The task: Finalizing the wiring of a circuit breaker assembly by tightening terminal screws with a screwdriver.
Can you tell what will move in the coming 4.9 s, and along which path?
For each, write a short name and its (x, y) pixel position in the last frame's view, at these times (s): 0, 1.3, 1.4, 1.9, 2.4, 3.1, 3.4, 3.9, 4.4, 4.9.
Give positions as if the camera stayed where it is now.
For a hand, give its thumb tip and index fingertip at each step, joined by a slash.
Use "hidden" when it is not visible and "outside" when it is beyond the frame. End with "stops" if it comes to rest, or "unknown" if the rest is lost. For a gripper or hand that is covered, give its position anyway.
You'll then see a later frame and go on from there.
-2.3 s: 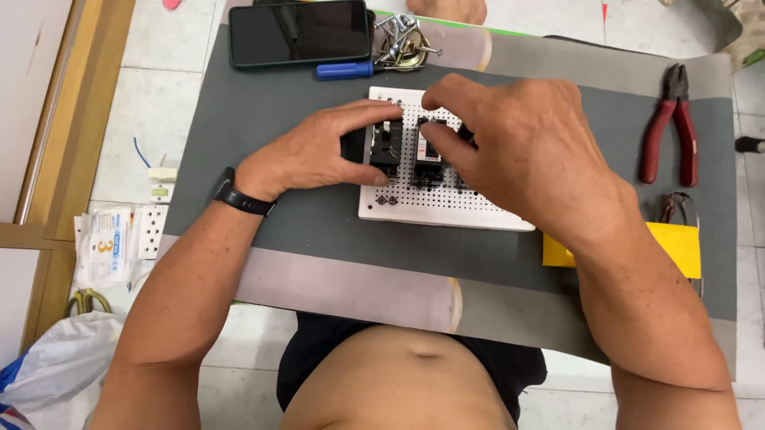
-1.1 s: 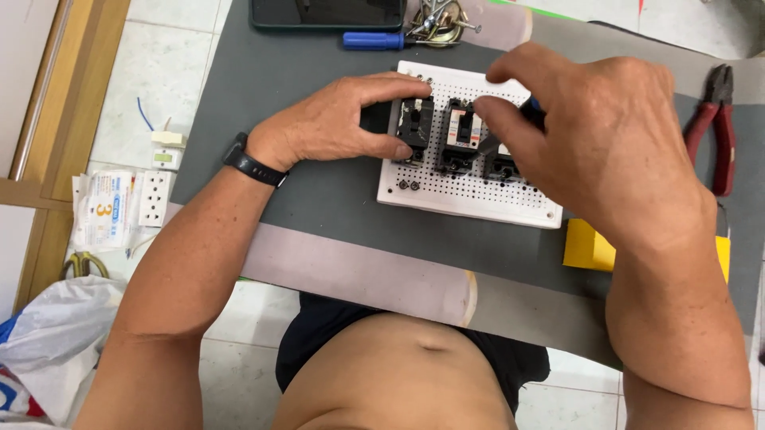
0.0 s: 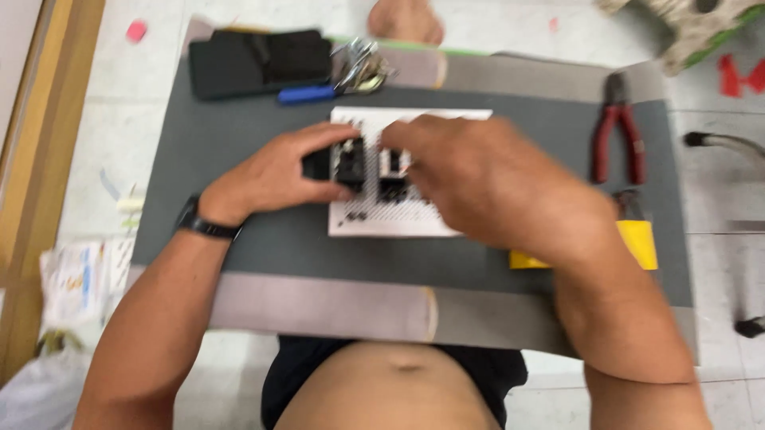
black screwdriver with blue band: hidden (412, 169) (420, 162) (424, 164) (414, 173) (411, 169) (413, 173) (416, 165) (410, 186) (422, 172)
right hand: (419, 170)/(389, 144) (412, 176)/(362, 134) (405, 160)/(392, 125) (412, 163)/(396, 136) (417, 181)/(375, 149) (408, 187)/(371, 132) (407, 186)/(373, 138) (408, 175)/(372, 140) (412, 194)/(373, 174) (422, 182)/(395, 158)

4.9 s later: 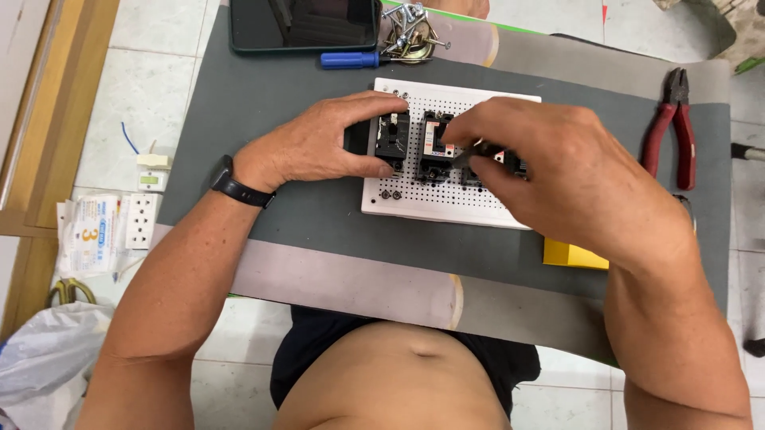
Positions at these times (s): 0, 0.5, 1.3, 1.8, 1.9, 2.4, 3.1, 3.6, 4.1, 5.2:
black screwdriver with blue band: (484, 148) (488, 166) (494, 148) (494, 179) (490, 181) (481, 183) (474, 201) (485, 195) (487, 196) (492, 202)
right hand: (480, 159)/(458, 130) (479, 180)/(466, 165) (501, 164)/(478, 128) (501, 194)/(487, 160) (497, 195)/(482, 161) (485, 196)/(463, 160) (477, 210)/(455, 185) (487, 206)/(469, 170) (487, 207)/(469, 171) (491, 211)/(485, 203)

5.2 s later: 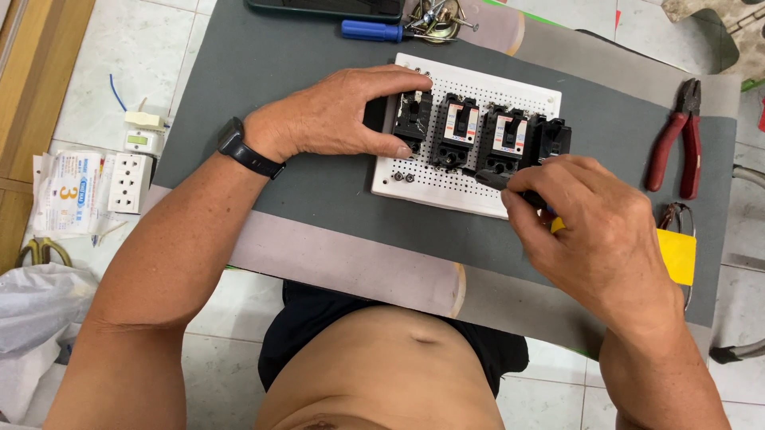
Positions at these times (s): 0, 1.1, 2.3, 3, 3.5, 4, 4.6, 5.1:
black screwdriver with blue band: (524, 191) (530, 196) (534, 199) (523, 198) (517, 194) (511, 193) (498, 182) (504, 150)
left hand: (399, 155)/(425, 86) (421, 166)/(444, 114) (450, 180)/(440, 181) (439, 190)/(460, 150) (423, 137)/(435, 85) (423, 144)/(436, 90) (422, 151)/(441, 91) (420, 158)/(446, 95)
right hand: (520, 200)/(518, 192) (527, 198)/(531, 188) (528, 197)/(536, 193) (511, 202)/(517, 191) (510, 199)/(510, 188) (505, 202)/(507, 192) (498, 183)/(493, 176) (477, 159)/(481, 131)

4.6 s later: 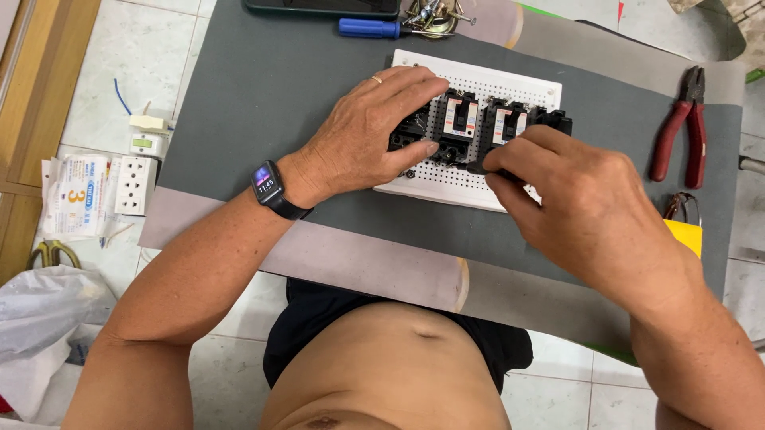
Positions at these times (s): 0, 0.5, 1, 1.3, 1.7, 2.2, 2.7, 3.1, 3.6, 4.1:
black screwdriver with blue band: (502, 174) (507, 143) (484, 150) (482, 151) (504, 142) (501, 150) (508, 140) (506, 141) (504, 142) (561, 133)
white perforated board with circuit breakers: (469, 133) (469, 133) (469, 133) (468, 134) (478, 135) (483, 138) stops
left hand: (425, 145)/(443, 84) (424, 152)/(448, 88) (424, 147)/(442, 73) (429, 126)/(431, 60) (437, 123)/(438, 63) (437, 123)/(438, 67) (440, 128)/(439, 71) (441, 131)/(439, 71) stops
right hand: (502, 176)/(496, 169) (480, 152)/(484, 123) (490, 153)/(468, 127) (480, 154)/(462, 125) (479, 147)/(474, 108) (492, 149)/(471, 117) (495, 149)/(481, 109) (486, 152)/(472, 120) (483, 150)/(475, 104) (551, 114)/(559, 91)

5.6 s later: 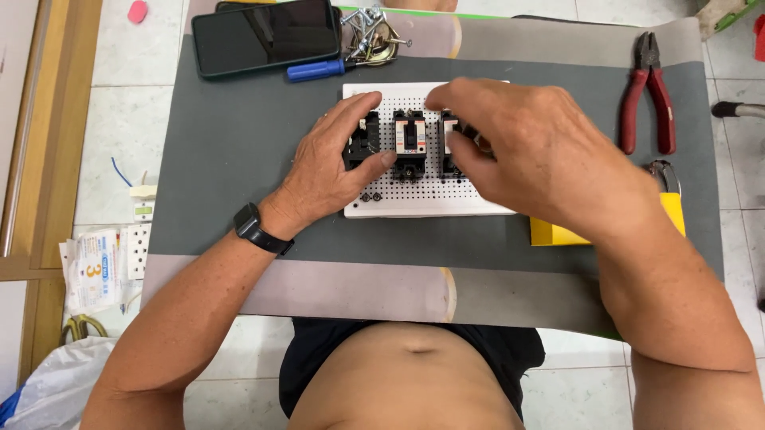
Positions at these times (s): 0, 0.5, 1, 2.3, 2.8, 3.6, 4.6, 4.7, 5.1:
black screwdriver with blue band: (471, 133) (475, 128) (470, 131) (475, 133) (489, 130) (481, 144) hidden hidden hidden
left hand: (394, 156)/(380, 99) (394, 157)/(381, 99) (393, 157)/(381, 99) (375, 192)/(372, 96) (358, 161)/(357, 85) (358, 157)/(359, 94) (366, 161)/(371, 98) (372, 176)/(376, 98) (370, 194)/(373, 95)
right hand: (458, 132)/(444, 103) (461, 123)/(451, 101) (458, 137)/(429, 94) (472, 136)/(453, 99) (469, 119)/(470, 115) (478, 147)/(446, 105) (477, 158)/(437, 130) (464, 150)/(446, 126) (463, 151)/(443, 125)

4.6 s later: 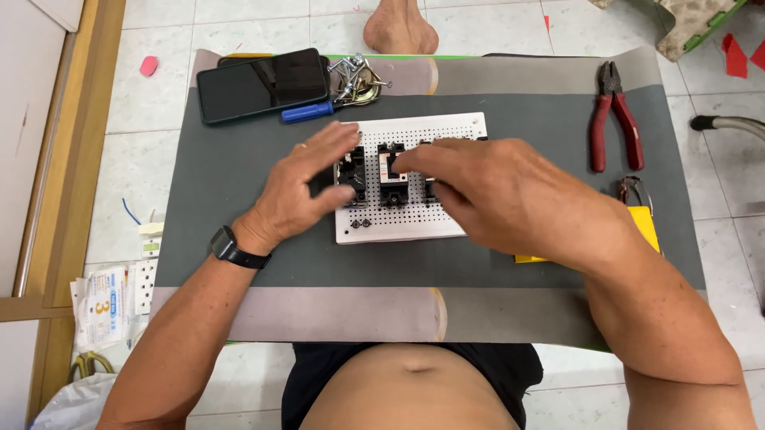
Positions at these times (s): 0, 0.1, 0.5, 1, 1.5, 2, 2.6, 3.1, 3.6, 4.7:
left hand: (354, 193)/(357, 138) (360, 206)/(361, 137) (361, 222)/(359, 134) (353, 209)/(360, 148) (351, 203)/(357, 146) stops
right hand: (445, 185)/(407, 163) (434, 179)/(415, 158) (434, 180)/(412, 158) (439, 164)/(435, 149) (439, 186)/(413, 165) (433, 165)/(433, 154) (431, 177)/(407, 152) (437, 161)/(427, 143) (438, 185)/(408, 163) (440, 165)/(414, 139)

